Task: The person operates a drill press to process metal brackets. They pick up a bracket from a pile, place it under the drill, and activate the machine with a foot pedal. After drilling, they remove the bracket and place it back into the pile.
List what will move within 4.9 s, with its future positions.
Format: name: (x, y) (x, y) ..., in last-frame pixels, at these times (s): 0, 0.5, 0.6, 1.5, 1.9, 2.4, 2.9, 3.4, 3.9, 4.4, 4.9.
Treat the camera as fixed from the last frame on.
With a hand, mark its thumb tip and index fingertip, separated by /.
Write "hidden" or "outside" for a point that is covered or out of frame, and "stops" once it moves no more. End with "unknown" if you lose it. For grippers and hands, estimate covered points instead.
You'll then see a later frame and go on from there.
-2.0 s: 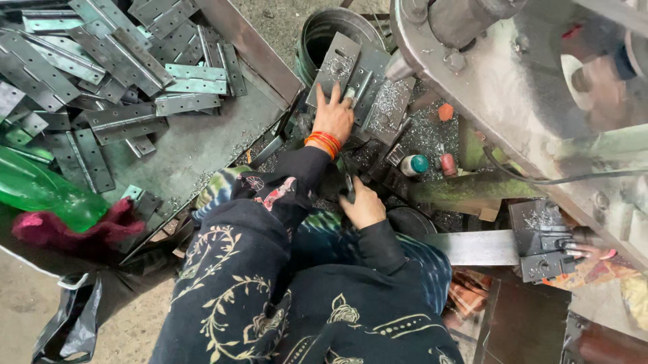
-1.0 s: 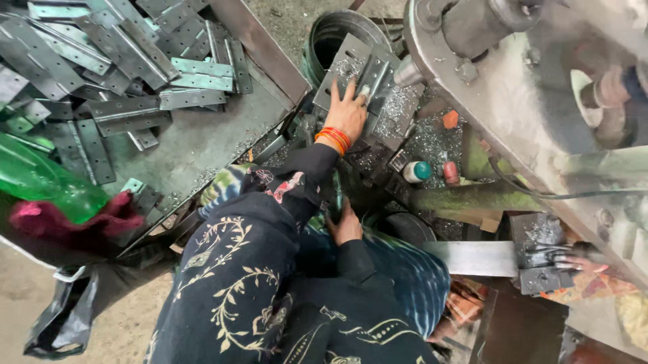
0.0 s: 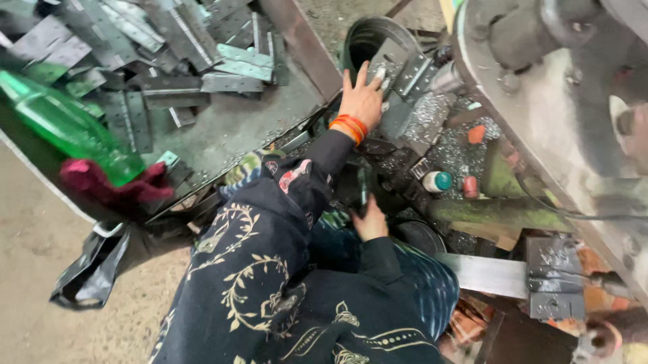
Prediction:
bent metal lever handle: (363, 184) (362, 167) (361, 164) (369, 171) (374, 177) (374, 182) (358, 188) (360, 185) (362, 183) (353, 188) (350, 191)
steel hinge bracket: (245, 64) (245, 64) (238, 64) (265, 104) (388, 118) (402, 118) (409, 105) (406, 93) (401, 89) (407, 85) (413, 79)
left hand: (383, 104)/(380, 89) (243, 86)/(245, 81) (232, 88)/(236, 79) (256, 103)/(250, 85) (364, 113)/(365, 88) (369, 139)/(380, 124) (371, 135)/(373, 125) (384, 122)/(378, 118) (380, 120)/(380, 111) (383, 121)/(383, 108) (389, 112)/(386, 98)
right hand: (351, 209)/(371, 190) (364, 197)/(379, 178) (364, 198)/(379, 177) (363, 201)/(379, 179) (363, 202)/(380, 179) (361, 203)/(379, 180) (341, 212)/(362, 192) (350, 209)/(370, 188) (352, 212)/(370, 189) (341, 216)/(362, 196) (338, 216)/(361, 196)

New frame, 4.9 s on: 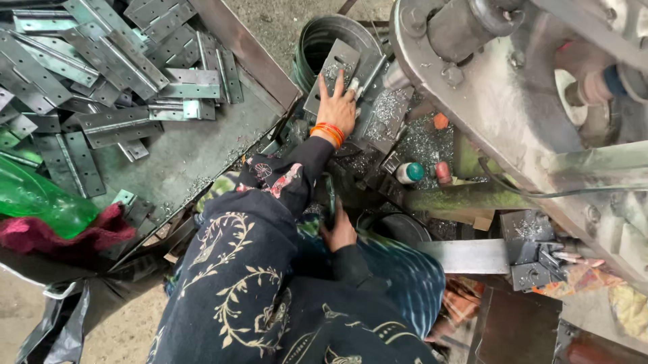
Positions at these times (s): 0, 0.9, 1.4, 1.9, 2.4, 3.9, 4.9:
bent metal lever handle: (330, 194) (350, 186) (350, 186) (347, 186) (347, 186) (342, 185) (335, 192)
steel hinge bracket: (372, 77) (359, 117) (365, 123) (377, 127) (357, 113) (360, 90) (373, 75)
left hand: (357, 111)/(352, 97) (346, 146)/(341, 142) (358, 132)/(357, 121) (340, 111)/(338, 91) (339, 141)/(344, 127) (350, 121)/(346, 115) (358, 112)/(354, 97)
right hand: (323, 221)/(342, 197) (342, 207)/(359, 181) (358, 186)/(371, 167) (387, 149)/(396, 143) (347, 175)/(362, 146) (335, 213)/(351, 189) (328, 221)/(346, 196)

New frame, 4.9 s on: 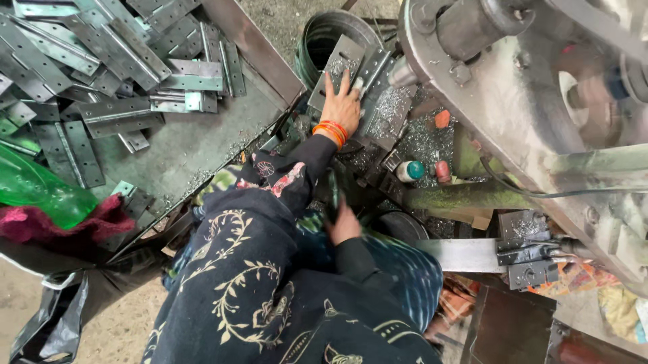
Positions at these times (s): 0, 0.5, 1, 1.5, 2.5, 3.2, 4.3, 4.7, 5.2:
bent metal lever handle: (333, 189) (337, 177) (333, 163) (334, 165) (345, 171) (346, 177) (329, 192) (346, 184) (332, 185)
steel hinge bracket: (194, 76) (194, 76) (194, 76) (194, 82) (315, 84) (361, 114) (363, 95) (370, 87) (367, 78)
left hand: (358, 110)/(355, 95) (313, 100)/(308, 90) (208, 107)/(205, 85) (213, 107)/(210, 88) (309, 94)/(309, 62) (341, 141)/(344, 119) (347, 121)/(345, 112) (352, 113)/(351, 107) (352, 116)/(350, 105)
right hand: (325, 218)/(344, 194) (334, 206)/(350, 184) (338, 200)/(353, 175) (338, 201)/(354, 175) (338, 204)/(355, 179) (337, 205)/(354, 178) (319, 220)/(338, 197) (336, 207)/(353, 184) (323, 214)/(341, 190)

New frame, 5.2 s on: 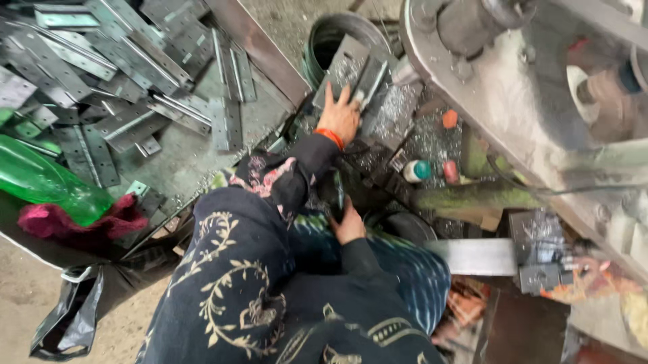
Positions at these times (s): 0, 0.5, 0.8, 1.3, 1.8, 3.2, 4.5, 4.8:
bent metal lever handle: (339, 189) (340, 196) (342, 189) (352, 183) (353, 183) (352, 184) (341, 193) (350, 189)
steel hinge bracket: (374, 84) (383, 79) (385, 72) (365, 115) (368, 115) (366, 109) (366, 98) (367, 102)
left hand: (359, 121)/(358, 110) (369, 112)/(364, 99) (367, 104)/(365, 91) (349, 146)/(343, 143) (360, 138)/(363, 126) (348, 132)/(354, 121) (357, 125)/(351, 118) (355, 126)/(352, 120)
right hand: (330, 217)/(348, 194) (331, 222)/(351, 200) (333, 217)/(352, 194) (345, 206)/(361, 182) (346, 205)/(361, 184) (349, 200)/(364, 178) (333, 216)/(351, 190) (341, 214)/(358, 185)

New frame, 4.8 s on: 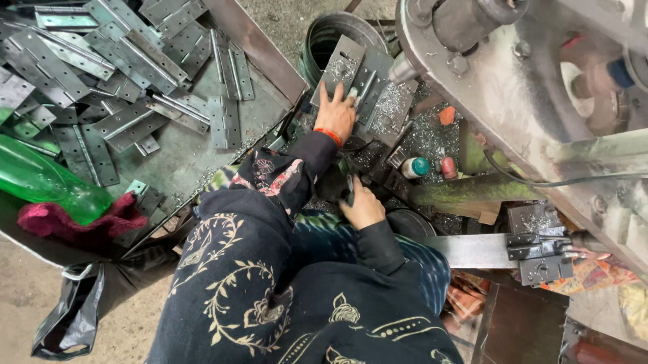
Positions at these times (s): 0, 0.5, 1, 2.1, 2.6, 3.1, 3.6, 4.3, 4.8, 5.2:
bent metal lever handle: (348, 180) (340, 183) (334, 188) (340, 180) (335, 165) (343, 163) (349, 176) (345, 176) (337, 180) (338, 183)
steel hinge bracket: (363, 92) (366, 85) (369, 77) (376, 62) (376, 62) (376, 62) (376, 62) (376, 62) (376, 62) hidden
steel hinge bracket: (225, 122) (225, 122) (225, 122) (225, 122) (223, 118) (234, 79) (360, 113) (361, 100) (360, 97) (366, 86)
left hand: (352, 116)/(349, 110) (353, 111)/(350, 104) (356, 107)/(353, 101) (336, 98)/(330, 83) (229, 136)/(204, 117) (233, 106)/(217, 86) (365, 153)/(376, 145) (349, 119)/(347, 114) (345, 124)/(343, 113) (355, 112)/(350, 107)
right hand: (341, 205)/(357, 176) (330, 212)/(350, 183) (327, 218)/(346, 186) (332, 207)/(350, 178) (336, 199)/(351, 172) (340, 198)/(355, 171) (342, 200)/(356, 172) (336, 204)/(353, 176) (328, 209)/(347, 182) (328, 211)/(346, 185)

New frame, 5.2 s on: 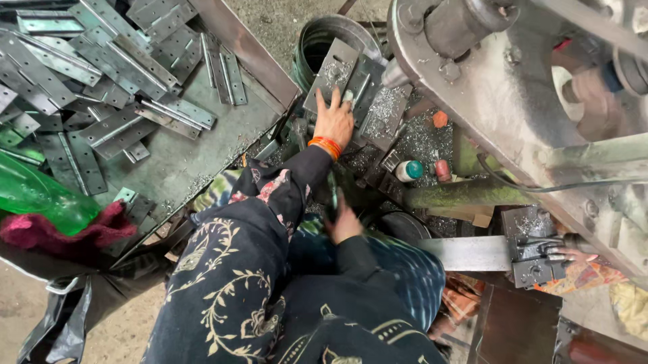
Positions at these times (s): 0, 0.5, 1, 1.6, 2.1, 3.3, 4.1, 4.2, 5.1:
bent metal lever handle: (333, 189) (340, 183) (333, 189) (332, 197) (345, 182) (345, 183) (344, 181) (338, 186) (333, 185)
steel hinge bracket: (359, 93) (359, 90) (364, 84) (372, 79) (365, 86) (376, 132) (355, 106) (354, 106) (355, 93)
left hand: (349, 119)/(344, 113) (347, 115)/(344, 108) (348, 118)/(347, 108) (352, 108)/(351, 95) (354, 120)/(347, 111) (351, 119)/(359, 106) (338, 130)/(344, 119) (337, 130)/(344, 118) (346, 119)/(341, 110)
right hand: (323, 217)/(341, 190) (334, 208)/(348, 184) (324, 217)/(343, 192) (321, 220)/(340, 197) (339, 203)/(354, 178) (385, 152)/(392, 146) (338, 196)/(355, 172) (329, 211)/(348, 186) (325, 212)/(343, 187)

